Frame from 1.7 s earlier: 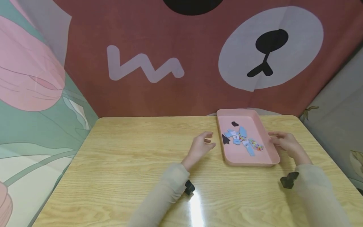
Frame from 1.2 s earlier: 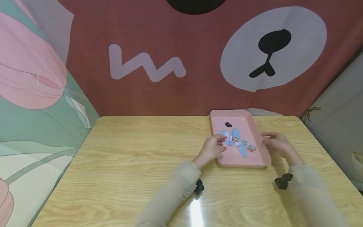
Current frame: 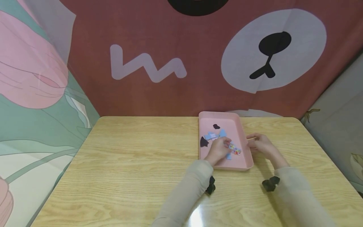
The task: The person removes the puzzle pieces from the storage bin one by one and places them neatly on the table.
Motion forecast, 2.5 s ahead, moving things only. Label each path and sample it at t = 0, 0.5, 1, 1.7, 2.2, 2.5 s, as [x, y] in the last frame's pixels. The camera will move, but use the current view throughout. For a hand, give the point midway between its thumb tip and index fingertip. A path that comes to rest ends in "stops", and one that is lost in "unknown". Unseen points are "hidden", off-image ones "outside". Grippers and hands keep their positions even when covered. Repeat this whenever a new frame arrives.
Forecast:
blue puzzle piece with colorful pattern: [235, 149] [231, 148] [231, 148] [231, 149] [229, 133] [213, 124]
left hand: [233, 146] [231, 145] [232, 147] [229, 148] [227, 136] [212, 128]

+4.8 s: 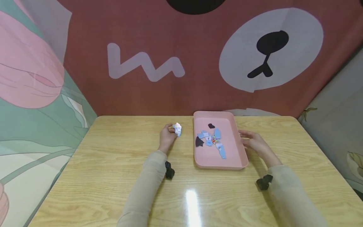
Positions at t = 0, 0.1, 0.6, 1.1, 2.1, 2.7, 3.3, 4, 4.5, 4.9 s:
left hand: [177, 129] [176, 129] [179, 127] [201, 125] [222, 142] [222, 147] [225, 149] [226, 153] [224, 150] [223, 148]

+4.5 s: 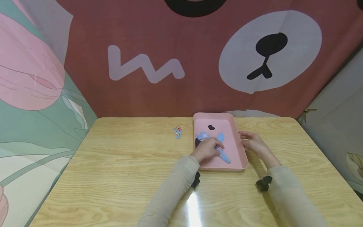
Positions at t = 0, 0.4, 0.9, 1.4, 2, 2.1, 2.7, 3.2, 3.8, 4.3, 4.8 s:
long blue and lilac puzzle piece: [223, 155] [224, 151] [213, 133] [192, 120] [172, 124] [169, 126] [167, 131] stops
left hand: [224, 152] [223, 149] [213, 134] [192, 123] [172, 127] [169, 129] [166, 132] [167, 132] [166, 133] [171, 130] [194, 123]

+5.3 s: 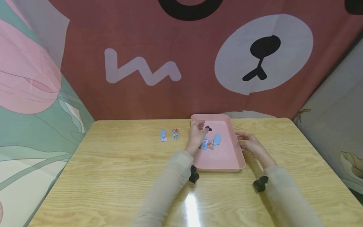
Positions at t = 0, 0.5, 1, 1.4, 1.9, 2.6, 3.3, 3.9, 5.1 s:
plain light blue puzzle piece: [217, 139] [217, 139] [217, 139] [217, 139] [218, 139] [220, 140] [221, 134] [205, 130] [164, 130]
left hand: [208, 126] [215, 131] [216, 136] [217, 138] [219, 140] [220, 140] [221, 135] [205, 130] [163, 131]

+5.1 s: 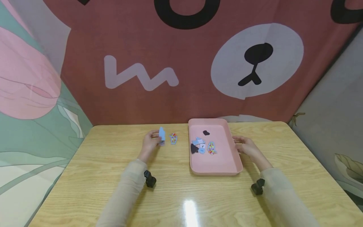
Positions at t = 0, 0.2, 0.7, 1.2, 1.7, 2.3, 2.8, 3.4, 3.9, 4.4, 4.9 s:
plain light blue puzzle piece: [162, 134] [158, 134] [150, 137] stops
left hand: [161, 135] [156, 136] [149, 138] [149, 139] [149, 139] [148, 138] [163, 134] [192, 134] [208, 136] [214, 139] [213, 142]

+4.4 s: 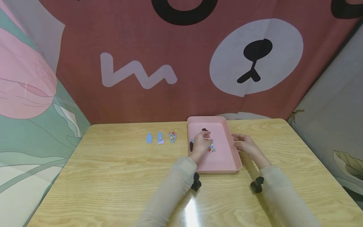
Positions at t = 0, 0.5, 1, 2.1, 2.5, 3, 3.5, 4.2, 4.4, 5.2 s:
blue puzzle piece with colorful pattern: [212, 148] [212, 148] [211, 146] [213, 148] [206, 139] [190, 130] [170, 128] [150, 131] [147, 132] [139, 137]
left hand: [213, 137] [212, 141] [212, 145] [214, 145] [206, 137] [190, 127] [169, 126] [148, 132] [145, 132] [136, 137]

